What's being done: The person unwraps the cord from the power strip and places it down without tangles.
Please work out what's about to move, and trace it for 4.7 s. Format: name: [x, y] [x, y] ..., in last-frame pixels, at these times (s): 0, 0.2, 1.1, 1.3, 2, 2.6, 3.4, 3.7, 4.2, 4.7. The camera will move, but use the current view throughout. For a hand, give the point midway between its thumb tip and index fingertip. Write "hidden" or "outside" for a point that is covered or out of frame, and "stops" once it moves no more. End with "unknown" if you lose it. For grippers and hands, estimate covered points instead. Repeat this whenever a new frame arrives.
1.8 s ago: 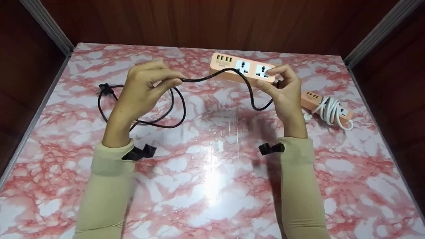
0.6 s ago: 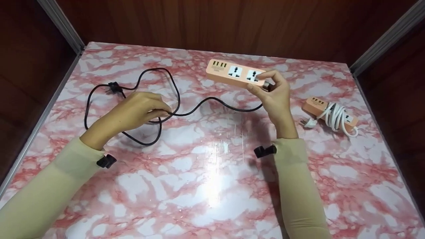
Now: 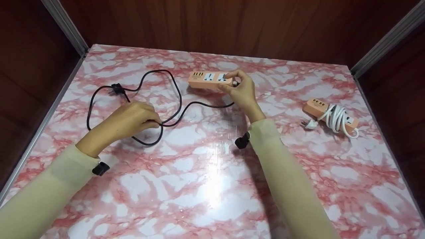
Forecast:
peach power strip with black cord: [211, 80] [204, 84] [195, 87] [193, 87] [180, 85] stops
left hand: [163, 124] [157, 130] [151, 136] [152, 136] [145, 134] [150, 123] [191, 92] [211, 91] [235, 96] [247, 102]
right hand: [225, 80] [219, 82] [212, 90] [212, 90] [201, 87] [212, 85] [303, 82] [340, 93] [366, 109] [357, 119]

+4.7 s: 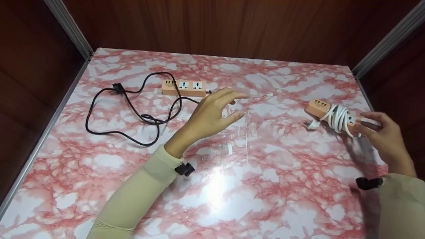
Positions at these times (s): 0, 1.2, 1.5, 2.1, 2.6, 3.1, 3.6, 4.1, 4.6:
peach power strip with white cord: [333, 116] [332, 116] [332, 115] [329, 113] [331, 110] [327, 96] [304, 79] [271, 73] [252, 82]
left hand: [250, 103] [254, 111] [254, 112] [251, 113] [250, 114] [247, 111] [235, 99] [226, 88] [226, 87]
right hand: [360, 119] [349, 121] [346, 119] [344, 116] [347, 113] [345, 102] [324, 86] [296, 79] [276, 84]

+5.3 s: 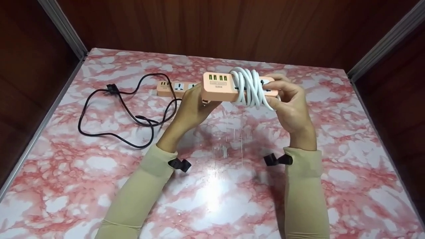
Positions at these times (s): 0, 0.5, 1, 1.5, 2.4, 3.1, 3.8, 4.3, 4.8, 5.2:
peach power strip with white cord: [240, 88] [244, 89] [249, 90] [250, 90] [254, 82] [259, 82] stops
left hand: [224, 90] [221, 90] [217, 87] [217, 78] [216, 81] [218, 93] [217, 107] [218, 115] [217, 115] [217, 109]
right hand: [266, 91] [269, 92] [273, 92] [273, 93] [276, 87] [280, 87] [282, 86] stops

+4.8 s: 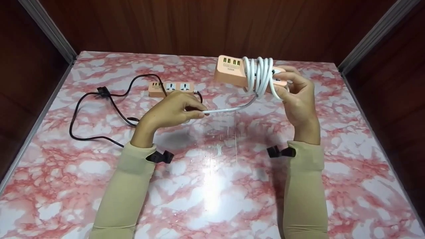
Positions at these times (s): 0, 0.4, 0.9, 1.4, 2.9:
peach power strip with white cord: [251, 74] [249, 76] [247, 79] [245, 80] [252, 73]
left hand: [209, 112] [209, 106] [207, 93] [204, 75] [218, 62]

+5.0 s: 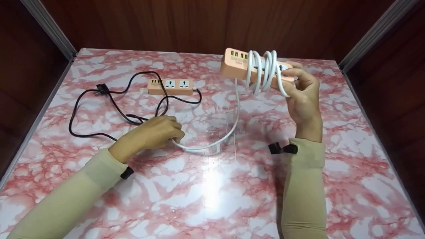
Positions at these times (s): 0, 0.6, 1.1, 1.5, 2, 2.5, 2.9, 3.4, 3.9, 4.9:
peach power strip with white cord: [257, 69] [256, 70] [255, 70] [256, 70] [256, 72] [254, 73] [251, 75] [252, 76] [254, 76] [259, 72]
left hand: [178, 138] [175, 138] [197, 116] [213, 94] [229, 83] [237, 75] [234, 70] [238, 63] [239, 51] [245, 43]

